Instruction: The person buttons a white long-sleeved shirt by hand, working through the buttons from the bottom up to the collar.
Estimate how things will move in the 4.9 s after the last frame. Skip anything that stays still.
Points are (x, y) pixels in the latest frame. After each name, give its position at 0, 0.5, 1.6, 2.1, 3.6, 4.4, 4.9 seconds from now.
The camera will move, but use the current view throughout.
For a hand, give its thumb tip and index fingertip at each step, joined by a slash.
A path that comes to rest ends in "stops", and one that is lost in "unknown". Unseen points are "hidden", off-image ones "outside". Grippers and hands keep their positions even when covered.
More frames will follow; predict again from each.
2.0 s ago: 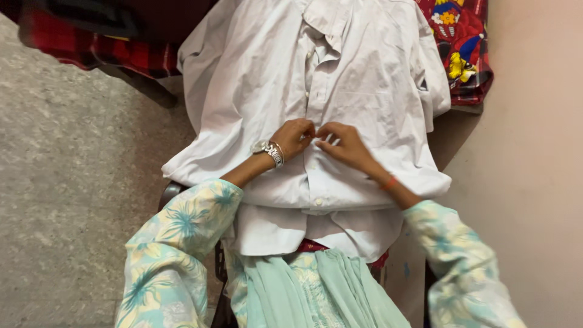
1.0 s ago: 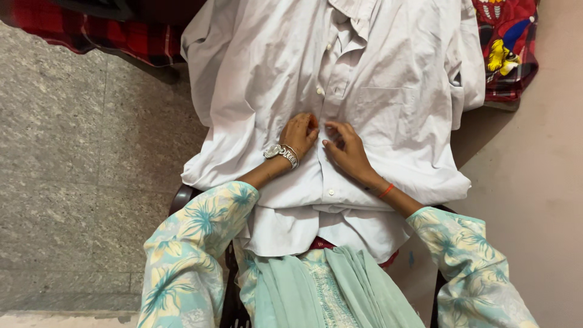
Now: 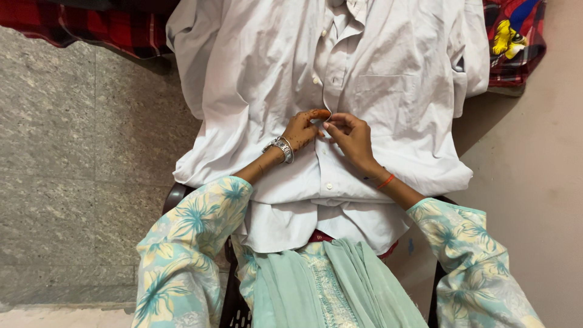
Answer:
left hand: (317, 126)/(327, 113) (324, 127)/(323, 107) (311, 118)/(309, 113) (319, 118)/(316, 118) (321, 118)/(321, 116) (326, 116)/(322, 111) (322, 116)/(321, 117)
right hand: (326, 125)/(328, 119) (331, 121)/(332, 117) (330, 122)/(329, 122) (330, 122)/(330, 123) (336, 118)/(330, 121) (328, 126)/(326, 124) (329, 124)/(327, 125)

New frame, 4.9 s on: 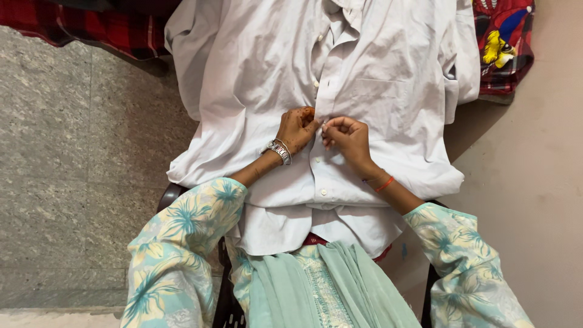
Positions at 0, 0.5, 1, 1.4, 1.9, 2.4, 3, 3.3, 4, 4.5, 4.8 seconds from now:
left hand: (320, 119)/(319, 119) (323, 121)/(319, 94) (334, 142)/(338, 125) (325, 126)/(329, 114) (307, 99)/(314, 90) (301, 103)/(309, 94) (305, 96)/(302, 96) (301, 98)/(300, 96) (329, 105)/(328, 101) (333, 106)/(334, 100) (332, 108)/(333, 101)
right hand: (327, 127)/(325, 128) (333, 120)/(332, 117) (338, 113)/(345, 100) (340, 116)/(339, 108) (338, 115)/(338, 107) (338, 116)/(338, 108) (339, 113)/(337, 112) (339, 112)/(338, 112) (341, 111)/(343, 109) (340, 113)/(338, 108) (340, 112)/(338, 108)

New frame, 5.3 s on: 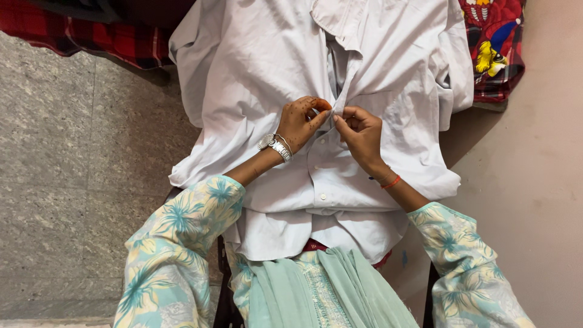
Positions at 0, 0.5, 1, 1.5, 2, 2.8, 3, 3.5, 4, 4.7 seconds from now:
left hand: (328, 113)/(328, 106) (328, 113)/(328, 108) (325, 113)/(327, 107) (332, 112)/(323, 111) (326, 108)/(323, 104) (321, 108)/(308, 87) (320, 109)/(310, 91) (320, 114)/(312, 97) (320, 117)/(314, 100) (324, 124)/(321, 100)
right hand: (336, 117)/(334, 113) (337, 118)/(333, 112) (337, 118)/(332, 115) (332, 121)/(332, 117) (328, 121)/(331, 117) (329, 122)/(329, 119) (328, 123)/(329, 120) (328, 125)/(327, 124) (330, 125)/(328, 125) (332, 125)/(331, 124)

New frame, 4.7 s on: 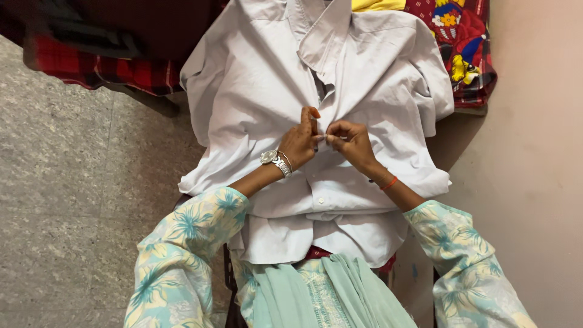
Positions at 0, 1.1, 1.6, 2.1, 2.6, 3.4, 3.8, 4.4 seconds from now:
left hand: (321, 138)/(316, 116) (332, 160)/(325, 137) (316, 129)/(318, 121) (306, 132)/(315, 117) (309, 123)/(308, 117) (325, 126)/(322, 123) (324, 127)/(325, 122) (321, 123)/(324, 118)
right hand: (328, 138)/(326, 137) (329, 125)/(334, 128) (330, 127)/(331, 132) (330, 127)/(330, 131) (329, 125)/(330, 130) (331, 127)/(339, 129) (328, 130)/(338, 133) (329, 129)/(329, 130)

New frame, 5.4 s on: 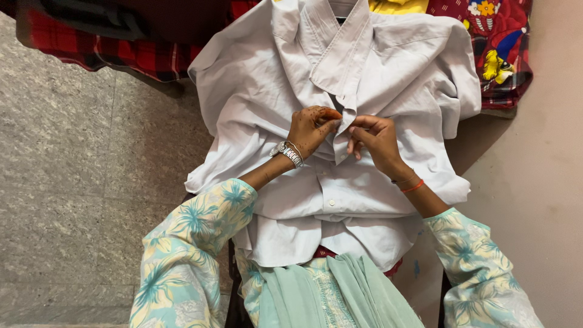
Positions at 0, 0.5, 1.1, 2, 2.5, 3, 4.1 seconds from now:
left hand: (336, 121)/(338, 116) (341, 124)/(340, 117) (341, 120)/(337, 118) (339, 127)/(327, 107) (338, 135)/(334, 116) (332, 106)/(327, 103) (333, 111)/(338, 102)
right hand: (351, 128)/(346, 128) (347, 127)/(345, 128) (343, 128)/(343, 127) (350, 119)/(357, 111) (344, 125)/(350, 119) (341, 129)/(353, 119) (346, 126)/(348, 125)

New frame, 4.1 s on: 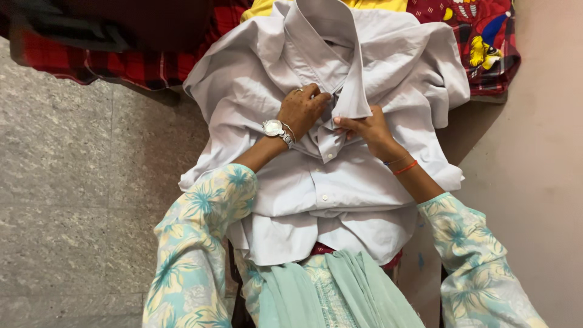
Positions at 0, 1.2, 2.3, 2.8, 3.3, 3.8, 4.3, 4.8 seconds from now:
left hand: (323, 107)/(328, 98) (326, 114)/(326, 114) (326, 112)/(324, 111) (326, 114)/(325, 112) (336, 123)/(332, 110) (333, 128)/(331, 123) (330, 120)/(326, 116) (326, 119)/(327, 117)

